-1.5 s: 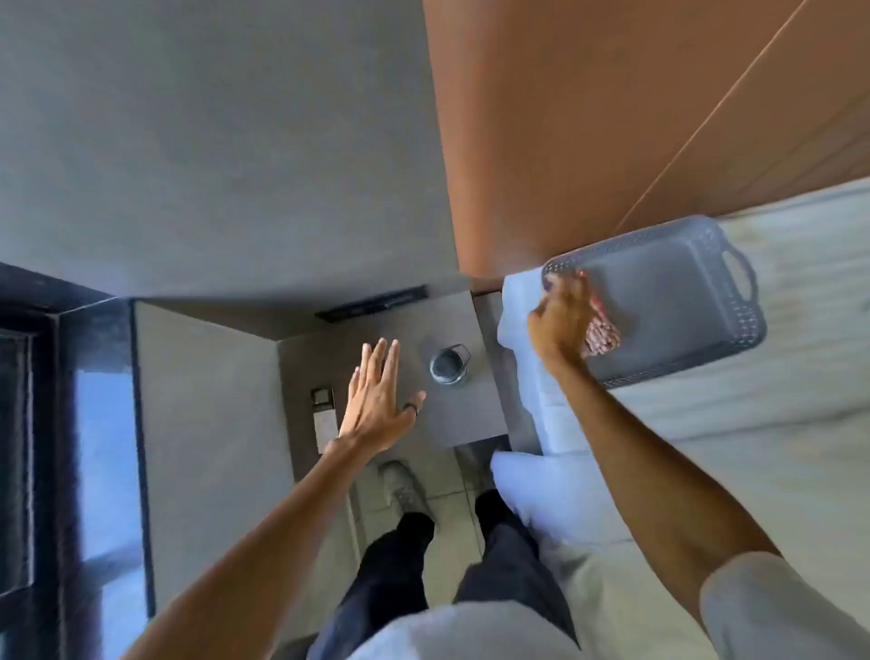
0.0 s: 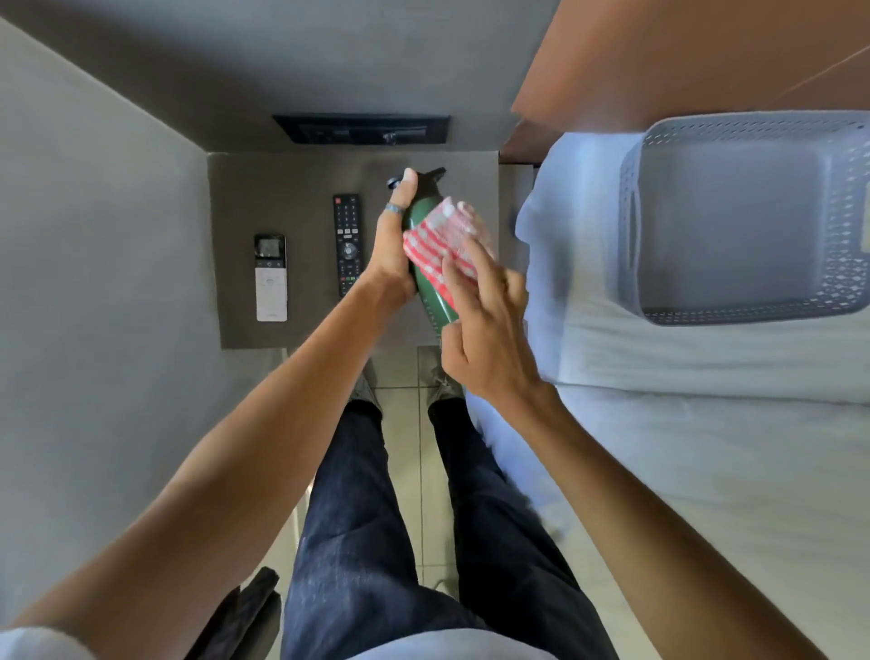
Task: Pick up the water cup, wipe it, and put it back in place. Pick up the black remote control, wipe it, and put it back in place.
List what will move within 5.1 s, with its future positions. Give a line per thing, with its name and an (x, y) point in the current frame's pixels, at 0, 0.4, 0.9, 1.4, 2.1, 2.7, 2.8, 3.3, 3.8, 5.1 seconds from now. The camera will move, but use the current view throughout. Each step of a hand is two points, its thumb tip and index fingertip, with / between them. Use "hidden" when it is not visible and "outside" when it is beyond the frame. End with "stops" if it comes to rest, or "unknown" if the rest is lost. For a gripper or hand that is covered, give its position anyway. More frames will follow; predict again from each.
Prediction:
red and white striped cloth: (442, 242) (393, 268) (417, 242) (390, 265) (406, 284) (474, 364) (464, 356) (442, 351) (378, 291) (309, 256)
green water bottle with dark lid: (430, 259) (418, 289) (408, 287) (408, 306) (407, 265) (440, 236) (449, 246) (464, 246) stops
black remote control: (348, 245) (348, 245) (348, 245) (348, 245) (348, 245) (348, 245) (348, 245) (348, 245) (320, 247) (307, 253)
left hand: (425, 178)/(470, 222) (407, 194)/(423, 242) (378, 197)/(430, 238) (390, 211)/(430, 251) (403, 207)/(438, 245) (466, 243)/(439, 204) (475, 265)/(452, 214) (388, 254)/(342, 233) (353, 302)/(330, 281) (339, 313)/(318, 266)
right hand: (464, 320)/(453, 266) (419, 301)/(398, 249) (414, 261)/(406, 225) (432, 314)/(396, 255) (438, 327)/(411, 275) (482, 338)/(466, 324) (474, 328)/(459, 322) (451, 328)/(423, 340) (376, 271)/(376, 251) (327, 279)/(308, 251)

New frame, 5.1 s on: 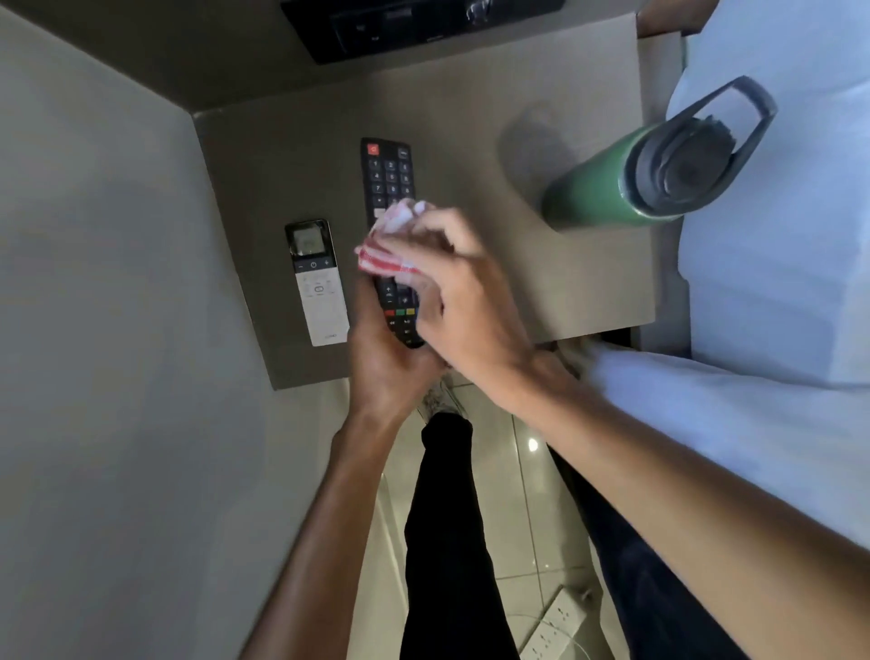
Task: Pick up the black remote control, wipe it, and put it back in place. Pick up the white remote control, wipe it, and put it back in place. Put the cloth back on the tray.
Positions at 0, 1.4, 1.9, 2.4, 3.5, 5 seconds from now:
red and white striped cloth: (391, 241) (477, 274) (439, 257) (256, 235) (307, 226) outside
black remote control: (394, 238) (425, 195) stops
white remote control: (318, 282) (318, 282) (327, 282) hidden (319, 308) (527, 253)
left hand: (447, 325)/(401, 255) (376, 279)/(293, 274) (373, 303)/(326, 298) (380, 327)/(342, 296) (368, 342)/(337, 305) outside
right hand: (425, 275)/(388, 233) (488, 270)/(450, 266) (443, 252)/(433, 200) (266, 305)/(264, 291) (362, 265)/(298, 240) outside

